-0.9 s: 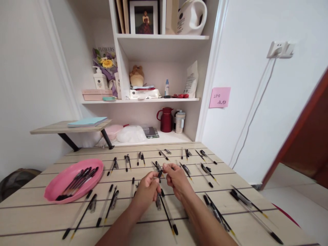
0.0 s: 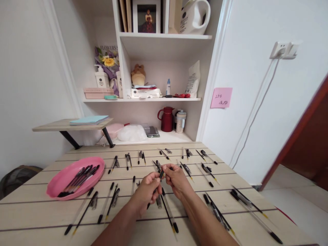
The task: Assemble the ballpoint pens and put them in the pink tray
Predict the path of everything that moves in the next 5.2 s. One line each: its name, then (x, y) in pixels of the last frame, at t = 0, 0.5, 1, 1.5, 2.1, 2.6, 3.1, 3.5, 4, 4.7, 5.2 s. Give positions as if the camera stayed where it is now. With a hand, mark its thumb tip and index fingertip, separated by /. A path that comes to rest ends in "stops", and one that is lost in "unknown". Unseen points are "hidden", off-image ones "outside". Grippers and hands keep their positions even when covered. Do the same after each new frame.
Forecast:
clear pen barrel with black grip: (156, 189) (156, 190) (156, 194) (153, 186) (154, 186) (153, 186) (152, 183) (153, 179) (172, 178) (171, 177) (170, 176)
thin black ink refill: hidden (167, 170) (189, 158) (176, 175) (172, 179) stops
clear and black pen cap: hidden (177, 166) (209, 148) hidden hidden hidden hidden (173, 171) stops
left hand: (162, 178)/(162, 179) (163, 180)/(165, 182) (162, 187)/(167, 187) (158, 176)/(160, 173) (158, 176)/(160, 173) (157, 176)/(160, 173) (157, 175)/(157, 170) (152, 172)/(149, 168) (151, 171)/(151, 166) (154, 173)/(154, 169) (156, 174)/(155, 170)
right hand: (163, 165)/(164, 168) (169, 161)/(169, 161) (199, 141)/(200, 143) (171, 162)/(173, 164) (171, 168)/(171, 165) (170, 164)/(172, 162) (173, 164)/(172, 162) (157, 186)/(160, 191) (177, 178)/(175, 180) (172, 179)/(171, 176) (172, 187)/(171, 188)

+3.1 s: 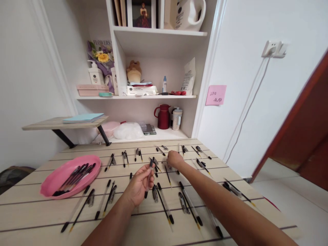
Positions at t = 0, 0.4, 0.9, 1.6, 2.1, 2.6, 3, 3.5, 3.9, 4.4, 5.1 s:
clear pen barrel with black grip: (149, 179) (149, 175) (168, 173) (167, 172) stops
clear pen barrel with black grip: hidden hidden hidden hidden hidden hidden hidden (173, 211) (172, 221) (173, 216) (168, 225)
clear and black pen cap: hidden hidden hidden hidden hidden hidden hidden (179, 194) (176, 203) (177, 196) (187, 193)
left hand: (153, 171)/(153, 166) (149, 169)/(146, 164) (147, 167)/(147, 162) (150, 169)/(150, 165) (152, 170)/(152, 167) unknown
right hand: (169, 160)/(168, 159) (154, 181)/(156, 186) (172, 173)/(171, 175) (168, 174)/(167, 172) (168, 182)/(167, 183) (180, 202)/(181, 206) (180, 205)/(182, 212) (174, 191)/(168, 191) (177, 190)/(175, 203) (176, 190)/(172, 204) (183, 179)/(183, 186)

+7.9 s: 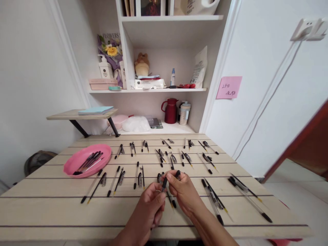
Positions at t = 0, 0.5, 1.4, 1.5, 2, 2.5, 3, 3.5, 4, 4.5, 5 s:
clear pen barrel with black grip: (159, 198) (157, 190) (140, 190) (137, 188) (139, 184) (140, 185) (140, 186) (139, 186) (135, 187) (134, 153) (140, 157)
thin black ink refill: hidden (165, 167) (159, 140) (154, 144) (147, 152) (140, 158) stops
clear and black pen cap: (177, 174) (176, 163) (166, 123) (159, 130) (129, 156) (140, 154) (142, 156) (144, 157) (144, 160) (145, 161) (146, 163)
left hand: (165, 191)/(165, 193) (162, 178)/(164, 186) (144, 177)/(150, 181) (141, 176)/(147, 180) (142, 178)/(148, 184) (143, 179)/(149, 185) (143, 180)/(148, 185) (143, 180)/(148, 185) (140, 177)/(144, 179) (133, 153)/(132, 150) (122, 161)/(121, 159)
right hand: (168, 173)/(165, 179) (167, 160)/(165, 164) (158, 125)/(158, 128) (148, 132)/(148, 135) (129, 160)/(130, 159) (141, 159)/(142, 157) (143, 161)/(144, 158) (145, 160)/(144, 158) (146, 162)/(146, 159) (138, 160)/(139, 161) (148, 159)/(149, 160)

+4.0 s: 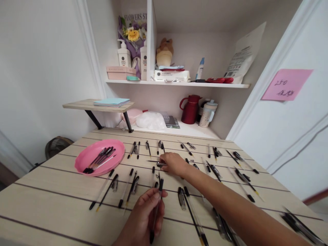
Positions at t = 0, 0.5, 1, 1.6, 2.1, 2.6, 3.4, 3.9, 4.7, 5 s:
clear pen barrel with black grip: (156, 210) (154, 160) (157, 161) (158, 164) stops
clear pen barrel with black grip: hidden hidden hidden hidden hidden hidden (186, 236) (185, 243) (182, 244) (182, 244)
clear and black pen cap: hidden hidden hidden hidden hidden hidden (213, 186) (205, 202) stops
left hand: (160, 193)/(165, 196) (154, 160)/(151, 154) (139, 168)/(137, 163) (120, 161)/(118, 155) (98, 166)/(99, 164) unknown
right hand: (163, 168)/(163, 164) (158, 168)/(158, 169) (166, 165)/(166, 165) (174, 164)/(173, 169) (176, 212)/(176, 219) (187, 208)/(182, 213) (219, 178)/(208, 175) (191, 201)/(195, 209) (193, 200)/(189, 200) (194, 198)/(188, 199)

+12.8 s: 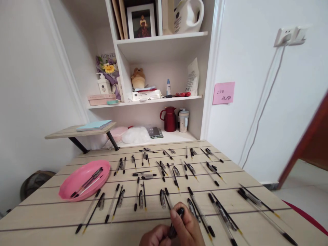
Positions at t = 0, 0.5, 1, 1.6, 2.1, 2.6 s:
clear pen barrel with black grip: (172, 232) (168, 226) (163, 221) (162, 220) (161, 224) (160, 230)
clear and black pen cap: (179, 215) (186, 197) (179, 205) (177, 204) (176, 201) (178, 202)
right hand: (172, 210)/(174, 223) (184, 190)/(183, 190) (167, 202)/(173, 213) (167, 200)/(166, 205) (168, 199)/(167, 203) (167, 199)/(165, 201)

